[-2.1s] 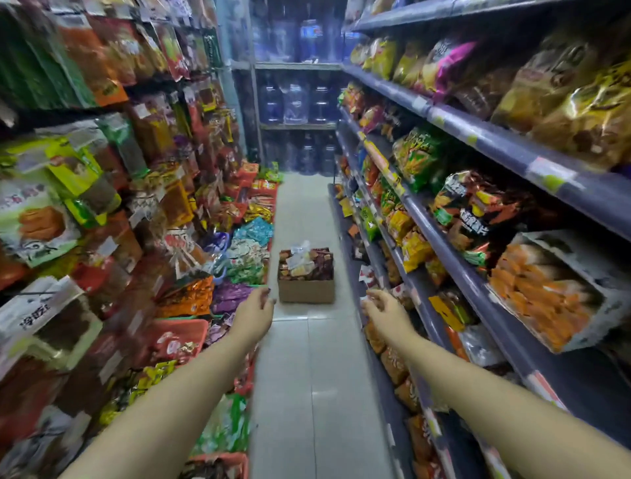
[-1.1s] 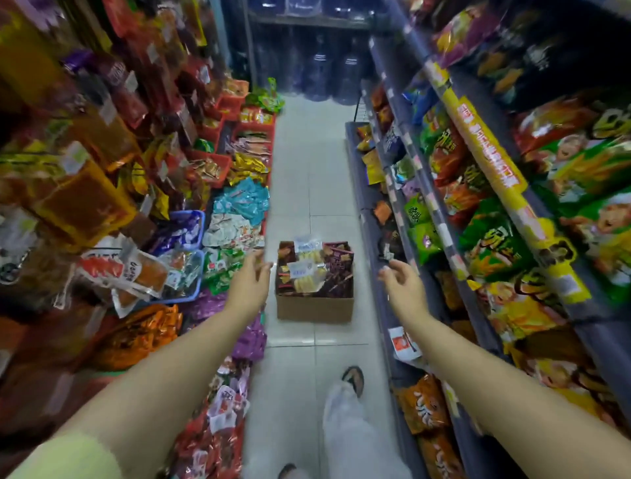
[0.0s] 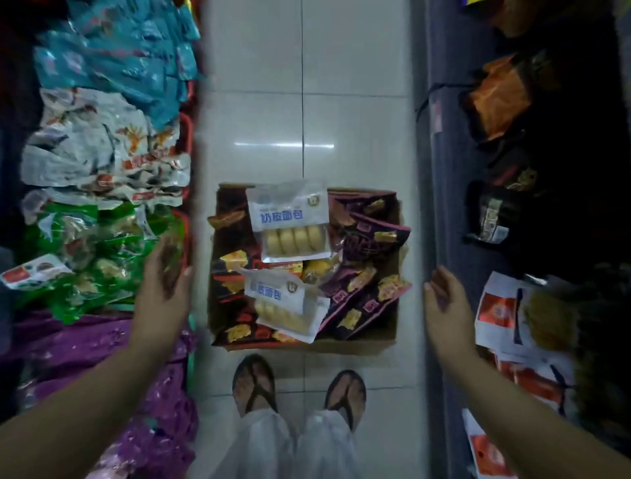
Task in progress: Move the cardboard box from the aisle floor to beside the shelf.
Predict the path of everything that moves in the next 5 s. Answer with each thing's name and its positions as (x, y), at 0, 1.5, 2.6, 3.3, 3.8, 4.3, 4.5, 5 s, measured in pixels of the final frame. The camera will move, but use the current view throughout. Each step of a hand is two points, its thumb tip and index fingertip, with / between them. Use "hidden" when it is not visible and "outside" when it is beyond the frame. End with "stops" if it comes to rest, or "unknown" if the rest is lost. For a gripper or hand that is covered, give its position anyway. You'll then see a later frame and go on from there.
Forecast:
cardboard box of snacks: (306, 271) (307, 290) hidden hidden hidden hidden hidden hidden
left hand: (189, 269)/(170, 234) (187, 268)/(186, 226) unknown
right hand: (427, 283)/(439, 262) (431, 284)/(453, 255) unknown

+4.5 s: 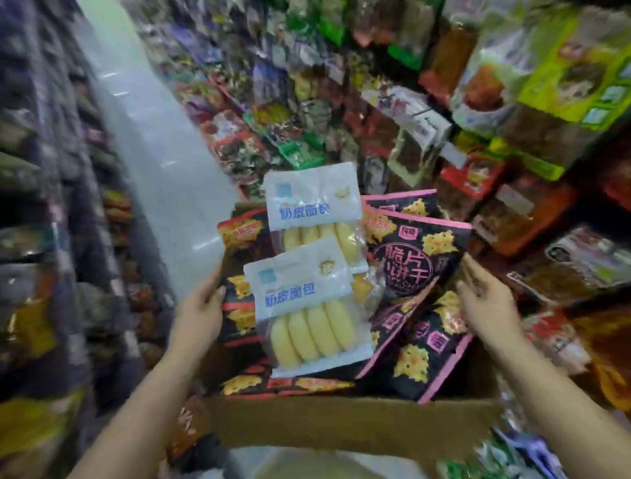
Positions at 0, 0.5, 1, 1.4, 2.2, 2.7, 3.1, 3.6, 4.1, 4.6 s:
cardboard box of snacks: (343, 324) (247, 247) (207, 170) (176, 121) (151, 55) (138, 32) (119, 19) (85, 21) (92, 35) (136, 74)
left hand: (223, 286)/(227, 265) (123, 227)/(118, 199) (103, 159)/(96, 141) (90, 108)/(84, 93) (85, 45)/(80, 36) (77, 21)/(72, 13) (66, 20)/(59, 11) (61, 39)/(44, 33) (122, 47)/(114, 51) (176, 71)/(174, 71)
right hand: (459, 282)/(464, 253) (324, 187)/(328, 166) (262, 116)/(261, 104) (223, 79)/(224, 69) (185, 25)/(187, 18) (166, 3)/outside outside outside (52, 24)/(39, 26) (89, 80)/(84, 86)

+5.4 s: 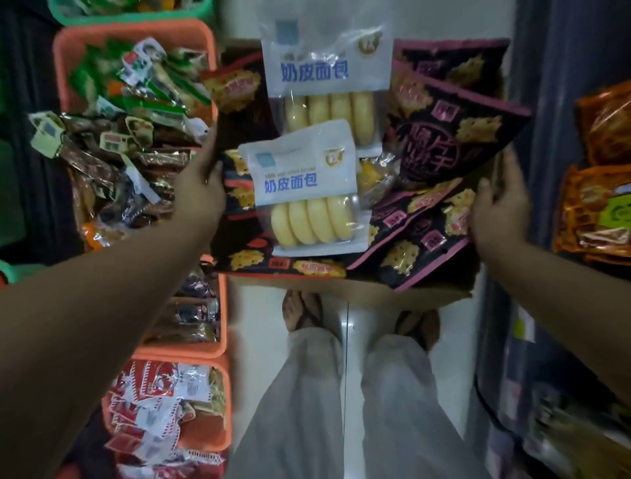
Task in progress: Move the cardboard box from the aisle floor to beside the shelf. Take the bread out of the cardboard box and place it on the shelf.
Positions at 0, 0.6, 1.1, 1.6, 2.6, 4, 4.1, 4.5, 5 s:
cardboard box of snacks: (353, 173) (353, 192) (347, 200) stops
white pack of milk bread: (306, 189) (306, 189) (306, 189) (285, 221) hidden hidden hidden hidden hidden
white pack of milk bread: (325, 79) (325, 79) (325, 79) (338, 148) hidden hidden hidden hidden hidden
left hand: (214, 167)/(215, 127) (252, 176)/(246, 149) (300, 192)/(288, 172) (297, 210)/(289, 208) unknown
right hand: (487, 179)/(508, 142) (480, 172)/(487, 147) (355, 113)/(370, 64) (355, 117)/(364, 110) unknown

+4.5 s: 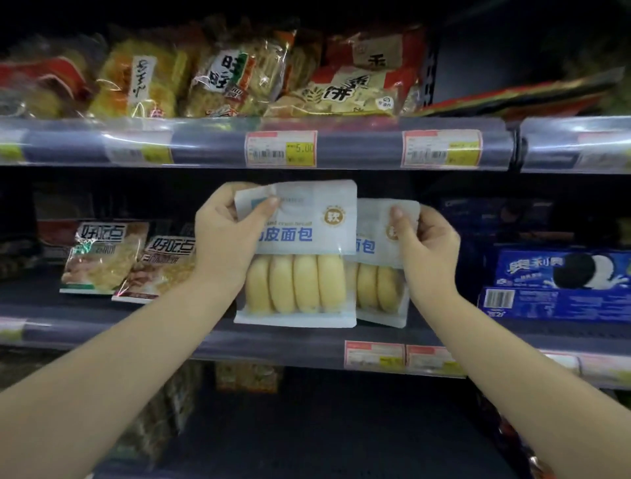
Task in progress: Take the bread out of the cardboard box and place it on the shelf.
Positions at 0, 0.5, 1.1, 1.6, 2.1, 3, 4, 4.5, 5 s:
white pack of milk bread: (297, 254) (317, 264) (343, 270) (336, 266) (340, 266) hidden hidden hidden hidden
white pack of milk bread: (381, 261) (379, 263) (352, 208) (350, 209) (359, 209) hidden hidden hidden hidden
left hand: (275, 199)/(264, 191) (299, 216)/(288, 208) (334, 258)/(300, 212) (326, 306)/(300, 235) (328, 305)/(298, 248) outside outside outside outside
right hand: (397, 211)/(393, 217) (370, 224)/(369, 214) (362, 287)/(394, 231) (352, 288)/(381, 230) (363, 283)/(389, 235) outside outside outside outside

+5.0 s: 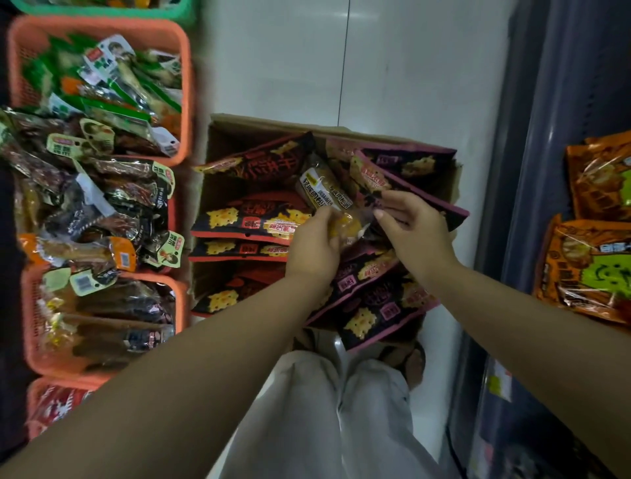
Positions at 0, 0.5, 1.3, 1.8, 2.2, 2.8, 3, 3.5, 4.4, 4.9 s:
clear-wrapped yellow pork floss bread: (330, 201) (281, 191) (237, 227) hidden hidden hidden hidden hidden hidden hidden
left hand: (337, 234)/(340, 215) (247, 184)/(239, 170) (194, 220)/(181, 206) unknown
right hand: (377, 211)/(381, 190) (352, 226)/(362, 210) (353, 233)/(353, 230) unknown

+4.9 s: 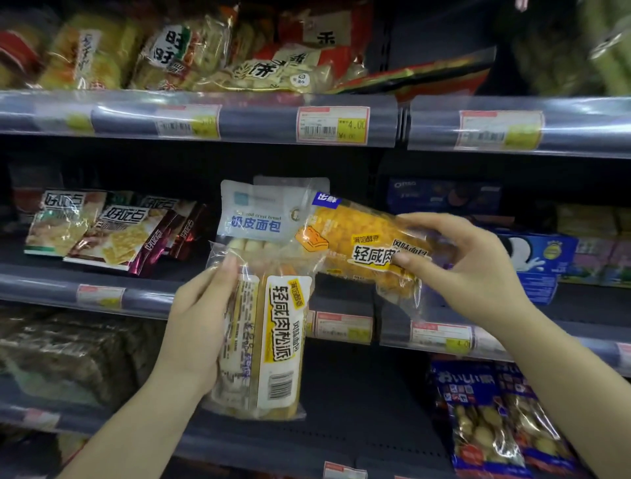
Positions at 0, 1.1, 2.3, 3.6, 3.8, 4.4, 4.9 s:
clear-wrapped yellow pork floss bread: (263, 334) (261, 347) (345, 301) (344, 258) (347, 265) (348, 256) (337, 239)
clear-wrapped yellow pork floss bread: (367, 245) (333, 264) (314, 263) hidden hidden hidden hidden
left hand: (234, 258)/(268, 276) (229, 274)/(259, 286) (373, 332)/(367, 247) (328, 278)/(311, 223) (336, 283)/(320, 230) (372, 257)/(358, 199) (336, 231)/(286, 201)
right hand: (399, 257)/(399, 215) (358, 276)/(352, 238) (361, 267)/(343, 265) (389, 261)/(414, 213) (392, 273)/(411, 228) (396, 236)/(418, 184) (363, 279)/(383, 234)

